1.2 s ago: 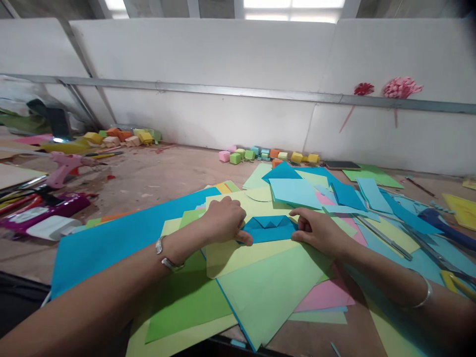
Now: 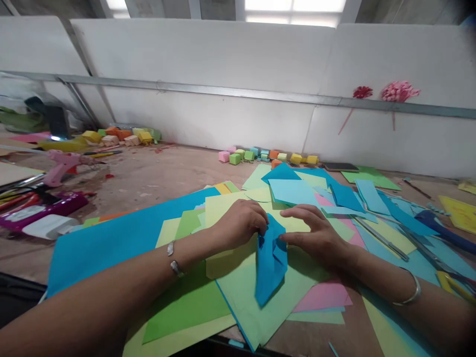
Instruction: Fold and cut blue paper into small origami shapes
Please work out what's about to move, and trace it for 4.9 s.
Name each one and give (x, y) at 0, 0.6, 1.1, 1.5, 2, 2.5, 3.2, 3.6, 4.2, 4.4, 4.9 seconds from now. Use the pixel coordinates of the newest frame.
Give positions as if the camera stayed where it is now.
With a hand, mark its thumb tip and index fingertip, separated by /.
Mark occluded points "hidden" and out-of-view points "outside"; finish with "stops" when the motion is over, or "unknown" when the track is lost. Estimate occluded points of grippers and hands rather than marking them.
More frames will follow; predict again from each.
folded blue origami paper: (271, 259) (266, 250) (268, 247) (268, 248) (267, 247) (272, 243) (272, 243) (271, 244) (275, 227) (295, 203) (274, 236)
left hand: (260, 226)/(265, 238) (274, 232)/(264, 242) (264, 264)/(258, 248) (248, 276)/(251, 252) (263, 242)/(263, 242) (258, 237)/(270, 246) (257, 238)/(265, 242) (259, 236)/(270, 242) (260, 195)/(262, 200) (261, 190)/(263, 198) (269, 236)/(272, 221)
right hand: (290, 235)/(282, 238) (278, 243)/(274, 235) (276, 256)/(279, 234) (296, 243)/(299, 234) (279, 241)/(276, 228) (281, 252)/(278, 251) (281, 251)/(277, 245) (278, 257)/(277, 252) (289, 236)/(283, 235) (299, 214)/(294, 213) (288, 250)/(277, 231)

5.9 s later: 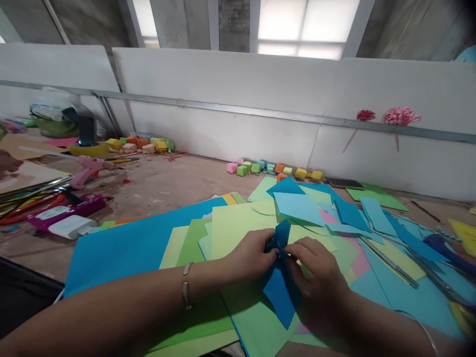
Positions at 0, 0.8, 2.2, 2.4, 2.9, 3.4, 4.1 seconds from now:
folded blue origami paper: (281, 270) (282, 285) (286, 276) (287, 278) (290, 263) (291, 271) (298, 267)
left hand: (276, 250)/(278, 251) (274, 264)/(280, 263) (276, 255)/(279, 240) (273, 257)/(281, 251) (283, 252)/(279, 242) (284, 264)/(286, 251) (286, 260)/(287, 244)
right hand: (291, 255)/(284, 254) (283, 265)/(285, 270) (287, 253)/(290, 246) (286, 256)/(291, 256) (292, 243)/(291, 244) (291, 250)/(291, 253) (292, 245)/(295, 250)

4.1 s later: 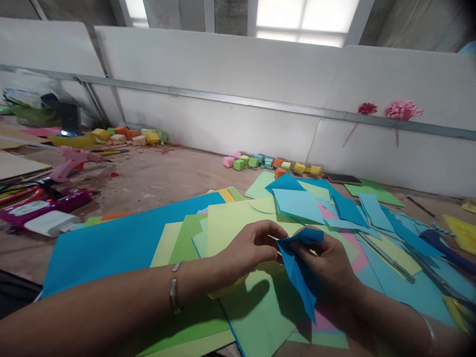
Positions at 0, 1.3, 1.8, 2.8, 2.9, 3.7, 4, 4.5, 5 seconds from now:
folded blue origami paper: (297, 265) (300, 280) (300, 275) (296, 275) (294, 274) (283, 260) (284, 255) (283, 265) (284, 260)
left hand: (285, 258)/(286, 241) (286, 262)/(292, 260) (298, 255)/(294, 253) (299, 256)/(291, 256) (298, 247)/(290, 265) (280, 258)/(287, 245) (288, 256)/(290, 238) (273, 249)/(275, 246) (272, 244)/(278, 236)
right hand: (291, 243)/(294, 247) (293, 253)/(287, 253) (292, 250)/(291, 252) (290, 249)/(289, 248) (294, 249)/(290, 248) (287, 250)/(288, 233) (290, 242)/(293, 221) (290, 249)/(285, 234) (294, 240)/(290, 240)

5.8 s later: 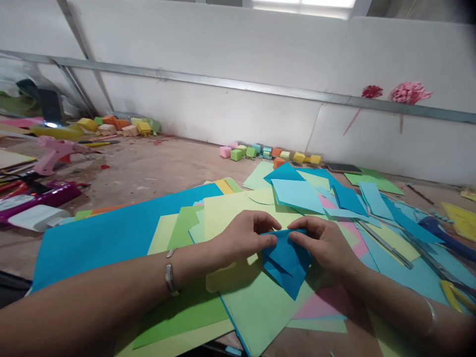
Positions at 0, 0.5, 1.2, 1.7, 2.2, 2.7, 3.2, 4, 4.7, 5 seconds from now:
folded blue origami paper: (286, 259) (290, 281) (284, 244) (287, 251) (281, 233) (278, 256) (279, 244) (275, 251) (278, 265) (276, 270)
left hand: (278, 241)/(280, 233) (283, 249)/(282, 254) (274, 227)/(277, 226) (260, 238)/(278, 226) (274, 208)/(266, 223) (284, 235)/(276, 232) (283, 226)/(277, 228) (278, 226)/(275, 229) (272, 245)/(278, 248) (272, 245)/(284, 248)
right hand: (288, 233)/(288, 232) (286, 244)/(287, 253) (292, 220)/(294, 235) (294, 217)/(284, 218) (289, 238)/(282, 214) (287, 237)/(283, 223) (289, 235)/(291, 233) (290, 239)/(288, 238) (287, 242)/(288, 249) (285, 246)/(286, 253)

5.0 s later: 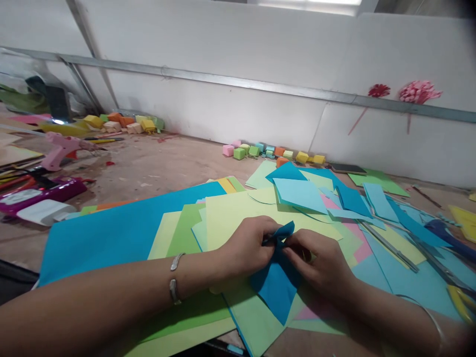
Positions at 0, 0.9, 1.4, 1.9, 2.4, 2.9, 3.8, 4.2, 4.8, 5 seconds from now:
folded blue origami paper: (278, 270) (286, 271) (287, 276) (275, 260) (274, 252) (273, 251) (278, 253) (284, 248) (286, 249) (286, 252)
left hand: (275, 244)/(286, 248) (280, 251)/(289, 240) (281, 248)/(293, 252) (273, 239)/(283, 232) (274, 230)/(278, 230) (286, 237)/(284, 239) (283, 233)/(287, 233) (282, 230)/(283, 233) (283, 231)/(283, 223) (284, 234)/(284, 225)
right hand: (287, 245)/(289, 253) (288, 245)/(290, 249) (294, 253)/(290, 249) (292, 245)/(287, 232) (288, 247)/(289, 250) (290, 250)/(294, 267) (291, 246)/(291, 260) (293, 251)/(289, 239) (294, 236)/(294, 242) (294, 238)/(297, 243)

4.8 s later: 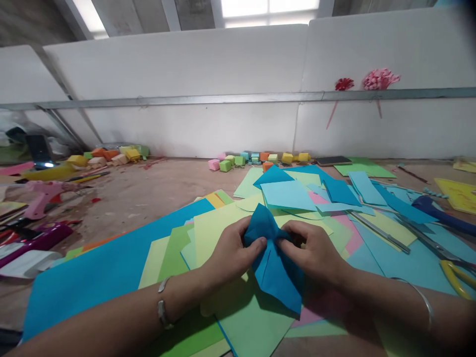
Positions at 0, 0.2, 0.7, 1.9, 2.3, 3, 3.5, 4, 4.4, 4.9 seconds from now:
folded blue origami paper: (274, 256) (274, 259) (273, 259) (278, 274) (277, 272) (268, 267) (266, 261) (265, 259) (269, 268) (267, 272)
left hand: (268, 238)/(268, 229) (270, 241)/(270, 231) (272, 241)/(270, 235) (264, 248)/(276, 243) (272, 246)/(275, 247) (262, 246)/(272, 237) (262, 239)/(269, 240) (264, 229)/(260, 241) (264, 242)/(269, 247) (266, 242)/(273, 241)
right hand: (281, 240)/(282, 246) (282, 243)/(284, 247) (284, 240)/(291, 247) (285, 245)/(284, 241) (285, 247)/(284, 246) (280, 255)/(272, 232) (284, 229)/(275, 238) (281, 240)/(277, 242) (282, 245)/(277, 248) (279, 249)/(282, 252)

